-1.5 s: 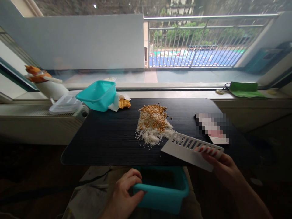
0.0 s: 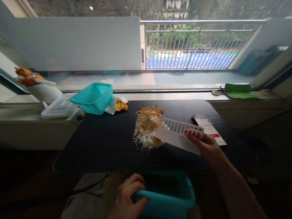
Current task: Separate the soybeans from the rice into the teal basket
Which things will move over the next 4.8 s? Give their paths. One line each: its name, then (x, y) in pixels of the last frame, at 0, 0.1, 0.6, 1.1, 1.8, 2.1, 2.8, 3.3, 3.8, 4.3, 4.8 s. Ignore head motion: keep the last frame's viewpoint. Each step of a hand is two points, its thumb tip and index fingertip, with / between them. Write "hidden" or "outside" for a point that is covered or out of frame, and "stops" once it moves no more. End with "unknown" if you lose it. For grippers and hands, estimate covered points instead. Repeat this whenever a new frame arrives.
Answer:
white slotted plastic scraper: (180, 135) (180, 135) (190, 141) (210, 150) (191, 152) (194, 143) (196, 156) (184, 152) (192, 142) (190, 145) (190, 150)
teal plastic basket: (164, 193) (165, 194) (168, 195) (182, 196) (179, 198) (174, 196) (174, 195) (171, 195) (171, 194) (174, 196) (172, 192)
left hand: (142, 197)/(146, 200) (144, 197)/(147, 199) (145, 197)/(149, 200) (157, 196)/(161, 201) (154, 199)/(158, 202) (150, 198)/(154, 202) (152, 196)/(154, 200) (149, 197)/(152, 200) (150, 195)/(153, 199) (149, 198)/(154, 200) (147, 195)/(151, 197)
right hand: (189, 134)/(186, 132) (189, 135)/(187, 132) (200, 142)/(197, 139) (221, 151)/(217, 150) (206, 153)/(201, 150) (204, 144)/(202, 142) (210, 158)/(205, 155) (197, 152)/(193, 149) (202, 143)/(200, 141) (200, 146)/(198, 144) (201, 148)/(196, 147)

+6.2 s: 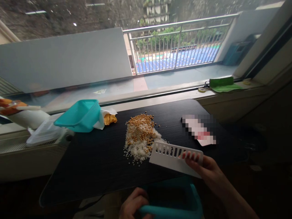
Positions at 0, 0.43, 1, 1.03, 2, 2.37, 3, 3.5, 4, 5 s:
white slotted plastic scraper: (176, 159) (182, 148) (180, 150) (179, 149) (182, 173) (180, 151) (175, 148) (183, 155) (181, 164) (175, 158)
teal plastic basket: hidden hidden (174, 200) (174, 200) (170, 205) (170, 202) (168, 202) (167, 203) (166, 205) (163, 207)
right hand: (186, 157)/(182, 156) (192, 148)/(190, 147) (189, 149)/(186, 148) (188, 149)/(186, 147) (193, 167)/(189, 167) (190, 151)/(187, 149) (183, 145)/(181, 144) (193, 153)/(190, 151) (190, 159)/(187, 158) (185, 155)/(182, 154)

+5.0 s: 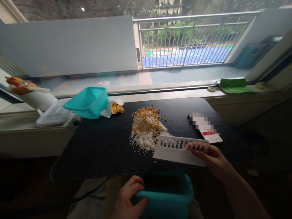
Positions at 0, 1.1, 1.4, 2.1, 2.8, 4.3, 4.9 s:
white slotted plastic scraper: (181, 151) (184, 147) (181, 153) (177, 148) (180, 143) (188, 147) (175, 157)
right hand: (192, 148)/(188, 147) (195, 146)/(191, 144) (192, 150)/(188, 151) (188, 146)/(184, 145) (191, 142)/(189, 140) (199, 147)/(196, 145) (186, 155)/(182, 156)

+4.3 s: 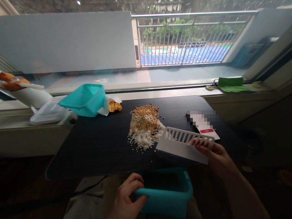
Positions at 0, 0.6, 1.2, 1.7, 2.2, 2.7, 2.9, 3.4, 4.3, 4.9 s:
white slotted plastic scraper: (186, 145) (173, 155) (177, 142) (178, 137) (177, 137) (177, 142) (177, 144) (178, 144) (185, 133) (183, 136)
teal plastic basket: (164, 191) (157, 190) (160, 191) stops
left hand: (143, 193)/(145, 197) (138, 191)/(140, 195) (138, 193)/(141, 196) stops
right hand: (196, 144)/(194, 143) (184, 153)/(180, 153) (186, 142)/(185, 140) (186, 137)/(185, 135) (185, 136)/(184, 135) (187, 140)/(185, 138) (187, 142)/(185, 140) (188, 143)/(185, 141) (193, 133)/(193, 132) (192, 135)/(190, 134)

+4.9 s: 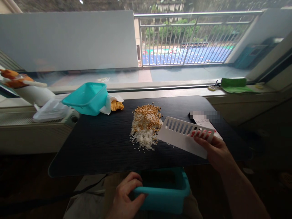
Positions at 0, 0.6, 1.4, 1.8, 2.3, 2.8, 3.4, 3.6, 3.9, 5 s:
white slotted plastic scraper: (186, 136) (183, 138) (184, 146) (185, 142) (182, 146) (174, 156) (189, 137) (180, 136) (182, 139) (189, 138)
right hand: (194, 135)/(193, 134) (193, 137)/(191, 136) (194, 144)/(192, 144) (196, 142)/(193, 139) (194, 145)/(190, 144) (185, 153)/(182, 155) (196, 137)/(196, 135) (190, 136)/(189, 135) (192, 139)/(191, 137) (199, 138)/(198, 136)

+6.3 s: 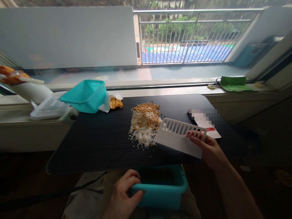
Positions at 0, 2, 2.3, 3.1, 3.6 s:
white slotted plastic scraper: (181, 137) (180, 134) (172, 142) (173, 146) (184, 138)
right hand: (190, 136)/(188, 134) (190, 132)/(187, 131) (181, 138)/(177, 138) (182, 146)/(179, 143) (192, 138)/(191, 136)

